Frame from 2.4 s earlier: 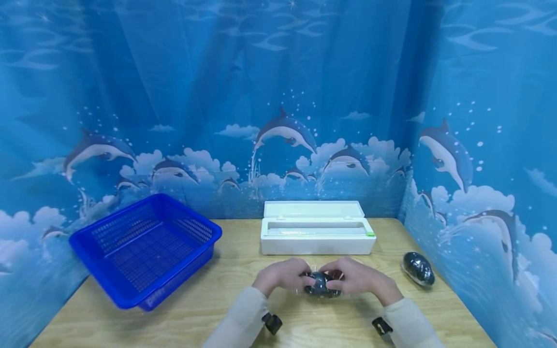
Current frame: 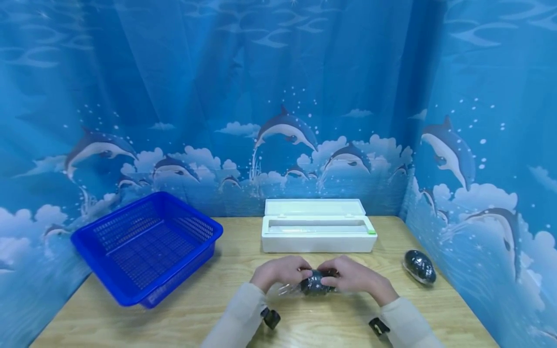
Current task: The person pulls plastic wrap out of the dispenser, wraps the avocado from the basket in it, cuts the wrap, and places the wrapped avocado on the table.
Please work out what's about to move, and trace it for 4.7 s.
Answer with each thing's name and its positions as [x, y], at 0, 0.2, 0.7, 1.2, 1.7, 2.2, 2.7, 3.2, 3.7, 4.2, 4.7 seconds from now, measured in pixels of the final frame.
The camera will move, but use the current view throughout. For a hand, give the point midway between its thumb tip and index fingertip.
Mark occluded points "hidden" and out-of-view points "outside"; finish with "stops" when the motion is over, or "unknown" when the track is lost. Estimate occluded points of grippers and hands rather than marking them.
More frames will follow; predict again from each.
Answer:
dark avocado in clear plastic wrap: [318, 283] [317, 284] [316, 285] [315, 289] [312, 291] [311, 293] stops
left hand: [313, 275] [314, 277] [314, 279] [313, 273] [309, 274] [310, 279] [310, 282] [308, 285] stops
right hand: [317, 278] [316, 279] [314, 277] [313, 280] [313, 280] [310, 280] [311, 284] [313, 289] [314, 291] stops

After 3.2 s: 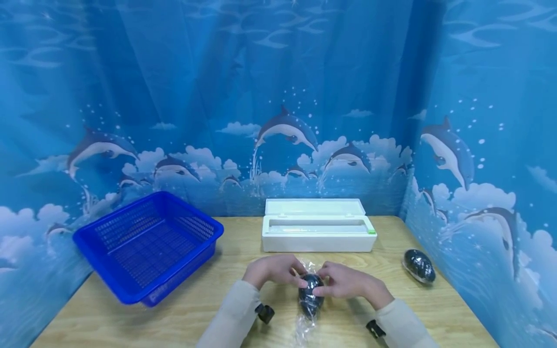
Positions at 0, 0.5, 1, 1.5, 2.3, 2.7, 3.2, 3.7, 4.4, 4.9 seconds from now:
dark avocado in clear plastic wrap: [311, 293] [310, 294] [310, 294] [310, 294] [309, 292] [307, 281] [310, 278] [313, 275] [313, 267] [315, 264]
left hand: [309, 283] [308, 286] [307, 286] [307, 286] [308, 284] [308, 274] [310, 272] [311, 271] [310, 269] [313, 264]
right hand: [313, 288] [314, 290] [314, 291] [314, 294] [311, 285] [308, 274] [308, 276] [312, 274] [312, 267] [315, 264]

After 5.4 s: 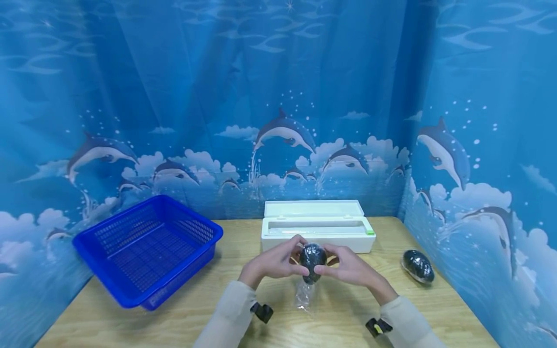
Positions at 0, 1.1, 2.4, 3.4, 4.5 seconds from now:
dark avocado in clear plastic wrap: [312, 261] [310, 254] [312, 266] [311, 283] [311, 283]
left hand: [310, 261] [310, 258] [305, 249] [308, 260] [309, 261]

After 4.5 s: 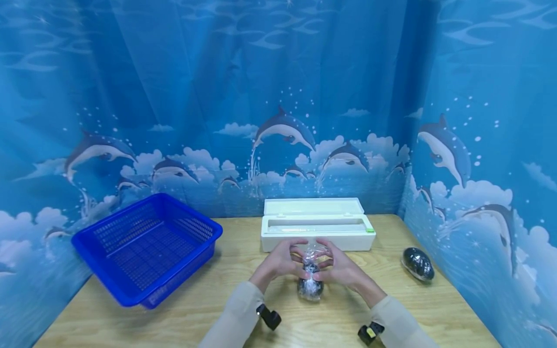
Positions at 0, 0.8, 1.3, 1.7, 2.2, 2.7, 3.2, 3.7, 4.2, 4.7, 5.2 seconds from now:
dark avocado in clear plastic wrap: [311, 281] [310, 282] [310, 282] [310, 283] [310, 282] [310, 284] [311, 286] [311, 275] [313, 260] [308, 252] [312, 254]
left hand: [309, 260] [307, 271] [308, 271] [307, 271] [306, 272] [305, 273] [305, 279] [308, 270] [305, 256] [306, 242] [311, 245]
right hand: [314, 257] [312, 272] [313, 267] [312, 270] [311, 272] [310, 274] [311, 279] [312, 271] [314, 260] [312, 257] [317, 243]

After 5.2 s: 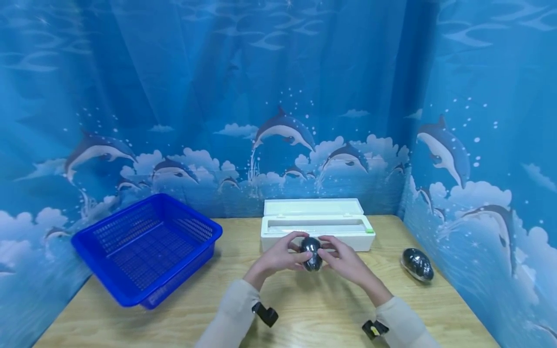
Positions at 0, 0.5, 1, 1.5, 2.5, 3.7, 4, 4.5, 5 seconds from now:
dark avocado in clear plastic wrap: [312, 254] [315, 255] [325, 258] [354, 257] [385, 260] [392, 262] stops
left hand: [311, 246] [314, 247] [324, 248] [352, 247] [384, 250] [389, 253] [389, 252] [380, 255] unknown
right hand: [317, 243] [318, 246] [328, 250] [356, 248] [388, 252] [395, 254] [395, 247] [388, 245] unknown

